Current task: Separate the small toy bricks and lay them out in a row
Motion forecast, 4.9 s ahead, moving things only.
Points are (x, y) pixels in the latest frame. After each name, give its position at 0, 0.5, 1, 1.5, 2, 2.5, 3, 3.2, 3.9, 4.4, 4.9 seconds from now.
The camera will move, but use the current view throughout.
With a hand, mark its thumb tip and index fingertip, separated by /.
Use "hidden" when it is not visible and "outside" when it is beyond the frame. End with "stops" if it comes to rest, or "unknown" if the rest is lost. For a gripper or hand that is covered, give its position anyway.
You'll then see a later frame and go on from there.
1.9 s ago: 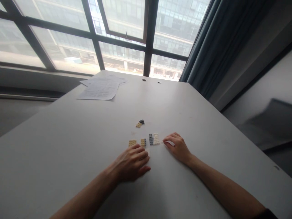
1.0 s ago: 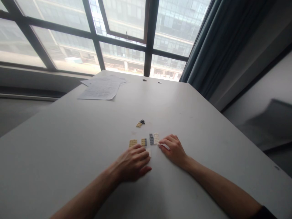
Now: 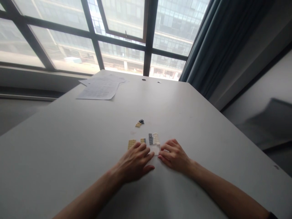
small black piece: hidden hidden hidden (141, 121) (147, 124) (148, 123) (148, 124) (149, 124) (153, 127) stops
small black piece: hidden hidden hidden hidden (140, 121) (137, 121) (138, 121) (138, 119) (146, 129) stops
left hand: (155, 167)/(154, 155) (156, 169)/(156, 154) (134, 138)/(135, 133) (127, 131)/(127, 129) (139, 120)/(140, 119) (138, 121)/(138, 120) (138, 121)/(139, 121) (140, 118)/(139, 118) (146, 128)/(145, 130) (145, 129)/(147, 130) (146, 129)/(148, 131)
right hand: (160, 157)/(161, 158) (160, 155)/(162, 157) (160, 135)/(160, 134) (141, 123)/(142, 123) (147, 123)/(146, 122) (149, 123)/(148, 122) (151, 124)/(149, 123) (150, 124)/(149, 124) (155, 127)/(154, 127) (155, 128)/(154, 128) (154, 129)/(153, 129)

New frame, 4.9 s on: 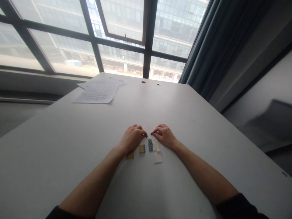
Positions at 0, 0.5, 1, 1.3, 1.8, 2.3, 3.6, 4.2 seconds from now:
left hand: (145, 135)/(147, 136) (146, 136)/(146, 137) (146, 136)/(147, 138) (146, 136)/(147, 138) (146, 137)/(147, 138) (134, 125)/(135, 125) (135, 131)/(135, 129) (135, 131)/(136, 130)
right hand: (154, 134)/(153, 134) (153, 135)/(152, 135) (152, 134)/(151, 135) (152, 135)/(152, 135) (152, 135)/(153, 136) (152, 133)/(153, 135) (146, 129)/(143, 129) (141, 133)/(139, 130)

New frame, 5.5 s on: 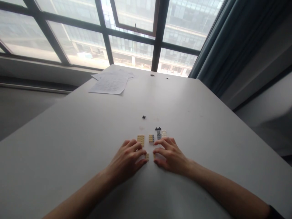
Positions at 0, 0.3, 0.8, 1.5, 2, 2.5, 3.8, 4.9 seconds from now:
square black brick: (144, 117) (144, 117) (144, 117) (144, 117) (144, 117) (144, 117) (152, 117) (152, 130)
small tan plate: (147, 157) (148, 157) (148, 158) (149, 159) (131, 139) (133, 137) stops
left hand: (146, 159)/(147, 155) (147, 159)/(147, 156) (148, 160)/(148, 157) (150, 159)/(150, 158) (133, 141)/(133, 139) (133, 138)/(134, 136) stops
right hand: (155, 160)/(154, 154) (157, 160)/(154, 155) (154, 158)/(151, 154) (153, 161)/(153, 159) (161, 145)/(160, 144) (172, 129)/(171, 129) (153, 116)/(150, 117) (163, 125)/(161, 124)

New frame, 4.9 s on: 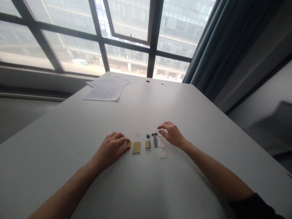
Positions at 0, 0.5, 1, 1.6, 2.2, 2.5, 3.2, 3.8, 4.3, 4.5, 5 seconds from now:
flat white tile: (162, 153) (162, 153) (162, 153) (162, 153) (186, 152) (204, 148) stops
gray and white brick block: (158, 143) (158, 143) (158, 143) (158, 143) (158, 143) (158, 143) (158, 143) (158, 142) (174, 139) (185, 137) (195, 139)
right hand: (159, 130)/(157, 130) (157, 130)/(155, 129) (167, 134)/(165, 133) (170, 163)/(166, 154) (187, 165)/(184, 155) (207, 155)/(203, 150) (158, 160)/(161, 146) (148, 161)/(155, 147) (168, 150)/(171, 144) (181, 145)/(182, 140) (193, 145)/(193, 141)

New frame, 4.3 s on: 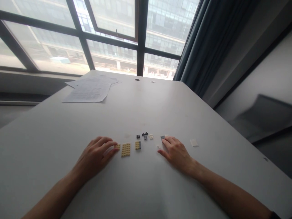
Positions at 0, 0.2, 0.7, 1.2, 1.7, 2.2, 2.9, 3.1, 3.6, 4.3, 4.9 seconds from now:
gray and white brick block: (165, 138) (175, 134) (185, 136) stops
small white brick: (158, 147) (159, 147) (159, 147) (158, 147) (191, 132) stops
small white plate: (151, 137) (151, 137) (151, 137) (151, 137) (151, 137) (151, 137) (164, 130) (184, 126) (185, 127) (188, 129) (188, 129)
small gray plate: (146, 137) (146, 137) (146, 137) (146, 137) (146, 137) (146, 137) (146, 137) (146, 137) (146, 137) (158, 134) (182, 129)
right hand: (158, 150)/(161, 143) (171, 143)/(172, 138) (183, 142)/(183, 138) (157, 146)/(157, 146) (192, 131)/(191, 132) (191, 130)/(189, 128) (167, 133)/(163, 132) (187, 128)/(182, 128) (183, 129)/(177, 127) (160, 138)/(156, 136) (186, 130)/(181, 130)

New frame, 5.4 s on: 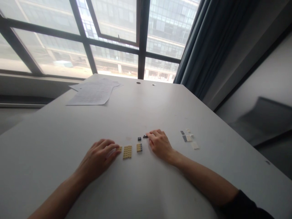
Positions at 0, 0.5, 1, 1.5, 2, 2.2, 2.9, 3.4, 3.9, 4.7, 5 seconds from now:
large tan brick block: (127, 152) (127, 152) (127, 152) (127, 153) (143, 153) (157, 150) (174, 145) hidden hidden (174, 144) (174, 144)
tan and gray brick block: (139, 147) (139, 147) (139, 147) (139, 149) (159, 148) (172, 146) (182, 143) stops
small black piece: (147, 137) (158, 135) (168, 134) (177, 132) stops
small black piece: (145, 137) (170, 134) (174, 133) stops
square black brick: (140, 139) (140, 139) (140, 139) (140, 139) (140, 139) (140, 139) (140, 139) (140, 139) (157, 136) (171, 133) (171, 133)
left hand: (118, 152)/(119, 149) (118, 152)/(119, 149) (119, 152)/(119, 148) (125, 171)/(129, 149) (148, 187)/(149, 155) (166, 181)/(161, 150) (185, 166)/(177, 142) (124, 174)/(126, 147) (151, 171)/(149, 146) (134, 147)/(131, 130) (110, 184)/(114, 147)
right hand: (150, 140)/(145, 136) (173, 136)/(169, 134) (177, 136)/(173, 133) (137, 164)/(136, 147) (160, 160)/(156, 148) (176, 155)/(171, 146) (185, 147)/(181, 139) (156, 147)/(152, 138) (160, 139)/(154, 136) (191, 127)/(186, 123) (204, 175)/(183, 135)

